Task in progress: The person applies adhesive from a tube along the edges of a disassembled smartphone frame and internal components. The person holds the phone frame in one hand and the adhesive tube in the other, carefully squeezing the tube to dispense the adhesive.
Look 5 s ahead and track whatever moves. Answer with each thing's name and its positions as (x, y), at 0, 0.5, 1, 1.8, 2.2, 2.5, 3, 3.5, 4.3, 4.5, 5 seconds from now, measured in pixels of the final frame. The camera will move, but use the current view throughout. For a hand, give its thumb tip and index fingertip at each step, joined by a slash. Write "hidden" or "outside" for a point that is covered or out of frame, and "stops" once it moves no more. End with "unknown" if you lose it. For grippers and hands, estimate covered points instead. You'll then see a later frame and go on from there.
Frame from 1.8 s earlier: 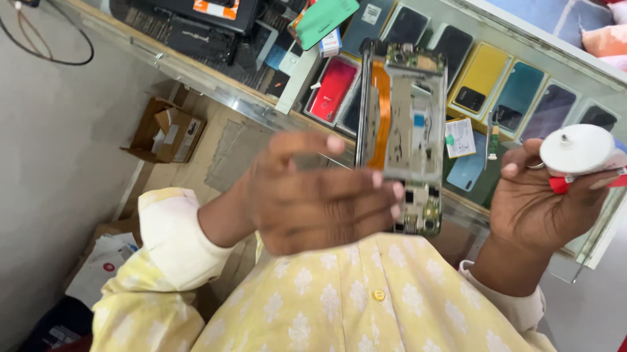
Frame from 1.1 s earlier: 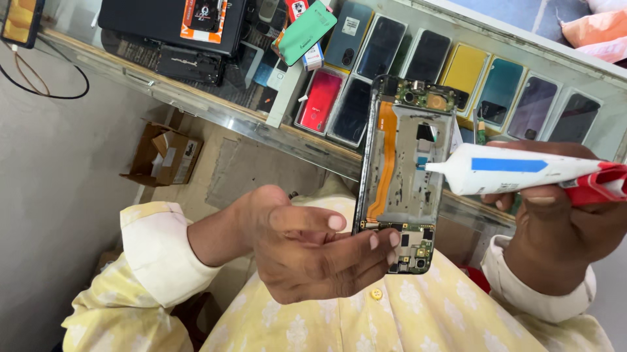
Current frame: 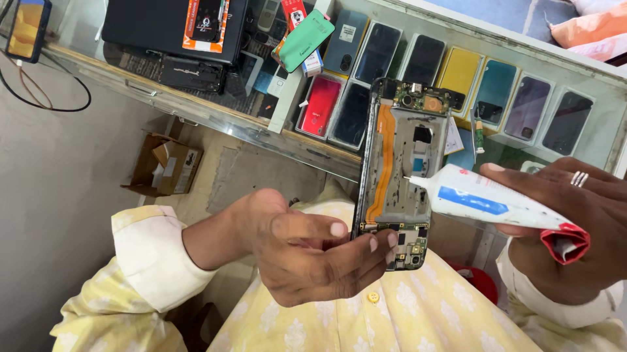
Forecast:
disassembled smartphone frame: (403, 174) (394, 173) (393, 173) (393, 178) (390, 178) (396, 182) (401, 186) (402, 186) (402, 186) (403, 189) (404, 195)
white and red adhesive tube: (495, 204) (485, 225) (476, 229) (471, 233) (477, 222) (482, 194) (496, 166) (497, 160) (507, 151) (510, 154) (517, 158)
left hand: (360, 236)/(381, 245) (351, 233)/(373, 238) (350, 234)/(370, 239) (348, 239)/(370, 244) (347, 233)/(372, 245) (349, 241)/(375, 253) (351, 245)/(376, 257) (353, 245)/(377, 259) (354, 245)/(379, 260) (355, 251)/(381, 260) (353, 254)/(381, 259)
right hand: (505, 210)/(498, 168) (494, 233)/(486, 184) (480, 246)/(479, 190) (473, 259)/(472, 192) (482, 246)/(481, 180) (478, 210)/(492, 158) (520, 180)/(508, 131) (516, 174)/(512, 129) (524, 163)/(527, 117) (520, 156)/(525, 122) (522, 154)/(534, 125)

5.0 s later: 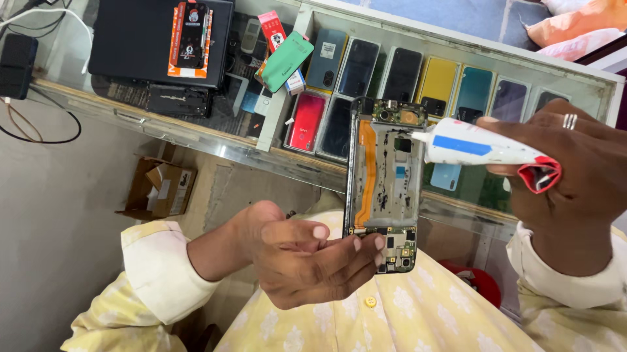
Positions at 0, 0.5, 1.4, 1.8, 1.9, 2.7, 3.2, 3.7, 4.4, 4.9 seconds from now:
disassembled smartphone frame: (386, 186) (380, 188) (378, 187) (378, 188) (378, 188) (380, 191) stops
white and red adhesive tube: (483, 150) (483, 148) (485, 171) (481, 178) (482, 181) (480, 198) (483, 201) (485, 203) (483, 212) (480, 204)
left hand: (346, 239)/(370, 243) (344, 244)/(365, 246) (343, 239)/(361, 242) (342, 243)/(361, 243) (344, 245)/(361, 243) (354, 251)/(372, 253) (348, 256)/(364, 255) (347, 257)/(361, 253) (349, 259)/(366, 260) (347, 260)/(363, 258)
right hand: (487, 145)/(493, 120) (476, 146)/(489, 123) (494, 172)/(489, 142) (497, 179)/(487, 149) (496, 180)/(487, 150) (474, 201)/(491, 161) (506, 217)/(488, 161) (529, 213)/(496, 174) (520, 224)/(492, 184) (517, 222)/(480, 183)

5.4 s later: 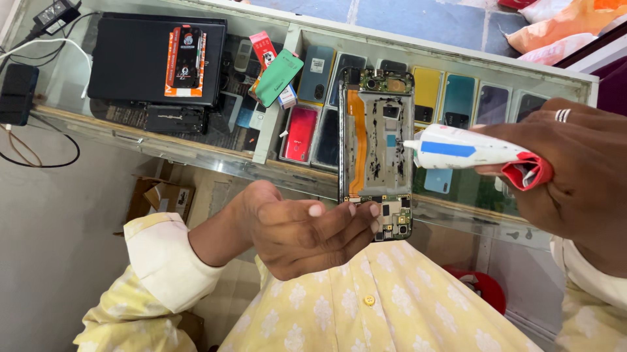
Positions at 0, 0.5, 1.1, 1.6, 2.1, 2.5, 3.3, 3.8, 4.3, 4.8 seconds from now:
disassembled smartphone frame: (376, 154) (373, 152) (373, 153) (377, 152) (378, 151) (378, 147) (377, 146) (376, 144) (377, 141) (371, 139)
white and red adhesive tube: (473, 151) (474, 171) (472, 177) (477, 181) (478, 152) (429, 155) (428, 154) (427, 136) (428, 116) (424, 128)
right hand: (504, 164)/(480, 132) (509, 183)/(482, 143) (496, 195)/(478, 150) (501, 199)/(479, 155) (471, 179)/(463, 137) (433, 163)/(430, 125) (434, 165)/(428, 123) (440, 150)/(430, 109) (444, 118)/(427, 89) (452, 136)/(421, 97)

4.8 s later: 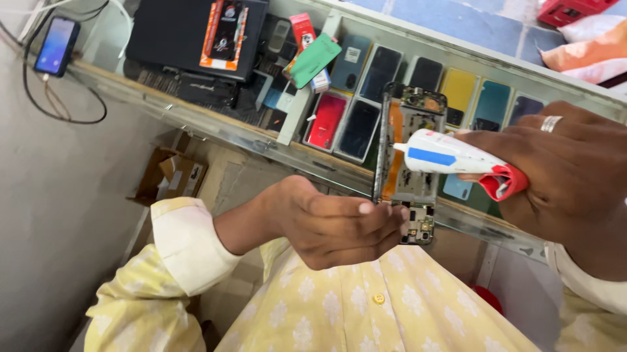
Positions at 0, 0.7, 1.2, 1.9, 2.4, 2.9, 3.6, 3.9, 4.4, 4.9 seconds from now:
disassembled smartphone frame: (409, 164) (398, 158) (403, 150) (396, 151) (391, 143) (385, 142) (390, 159) (375, 161) (347, 156) (343, 164)
white and red adhesive tube: (457, 158) (449, 166) (458, 161) (458, 154) (448, 147) (440, 157) (440, 129) (567, 120) (545, 185) (518, 198)
left hand: (375, 224)/(390, 220) (365, 223)/(379, 216) (367, 211)/(386, 208) (361, 215)/(381, 211) (356, 210)/(372, 206) (349, 213)/(367, 206) (354, 222)/(370, 218) (345, 213)/(366, 209) (338, 168)/(336, 159) (335, 150)/(328, 150)
right hand: (482, 170)/(459, 130) (468, 178)/(446, 136) (471, 175)/(457, 141) (463, 166)/(450, 132) (447, 156)/(444, 124) (444, 159)/(444, 130) (450, 139)/(453, 108) (568, 135)/(546, 121) (566, 193)/(520, 190) (539, 206)/(503, 201)

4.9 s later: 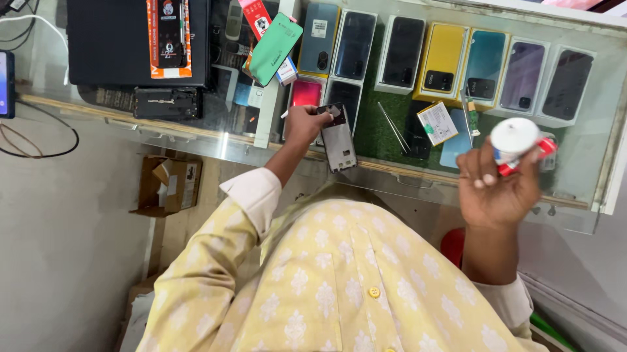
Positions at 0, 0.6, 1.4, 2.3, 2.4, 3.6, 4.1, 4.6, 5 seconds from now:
disassembled smartphone frame: (337, 137) (334, 141) (351, 124) stops
white and red adhesive tube: (519, 146) (531, 167) (480, 160) (479, 115) (480, 125) (478, 157) (503, 160) (512, 164) (507, 181)
small white tube cap: (284, 114) (284, 114) (284, 114) (370, 105) (365, 107) (369, 132) (380, 142) (395, 147) (404, 157)
left hand: (330, 118)/(323, 118) (318, 119)/(286, 99) (277, 107)/(265, 98) (375, 114)/(375, 96) (370, 121)/(371, 95) (377, 145)/(381, 120) (381, 155)/(393, 134) (394, 156)/(409, 135) (396, 155)/(411, 150)
right hand: (541, 151)/(504, 150) (548, 178)/(511, 178) (499, 161)/(461, 163) (490, 129)/(473, 94) (485, 141)/(476, 104) (486, 176)/(482, 138) (500, 181)/(507, 137) (507, 179)/(517, 150) (498, 195)/(512, 155)

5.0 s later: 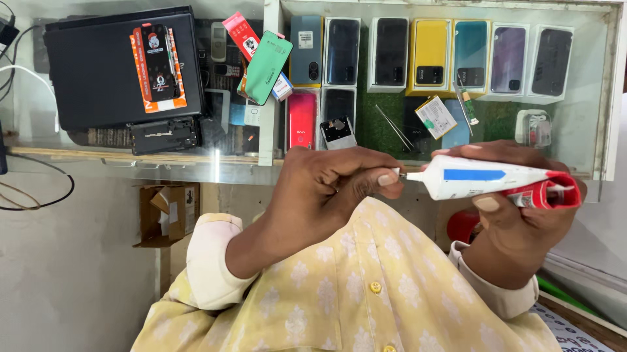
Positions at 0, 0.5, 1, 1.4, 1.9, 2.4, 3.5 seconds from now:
white and red adhesive tube: (493, 179) (517, 171) (500, 172) stops
small white tube cap: (394, 173) (377, 161) (386, 168) (388, 167) (390, 170) (391, 172) (391, 177)
left hand: (386, 171)/(399, 164) (376, 168)/(388, 150) (381, 173)/(396, 154) (384, 172)/(400, 153) (385, 176)/(401, 157) (385, 176)/(402, 157) (388, 182)/(401, 163)
right hand: (486, 194)/(493, 154) (514, 191)/(533, 144) (497, 190)/(529, 151) (502, 189)/(534, 148) (505, 193)/(528, 151) (502, 193)/(536, 151) (506, 189)/(535, 141)

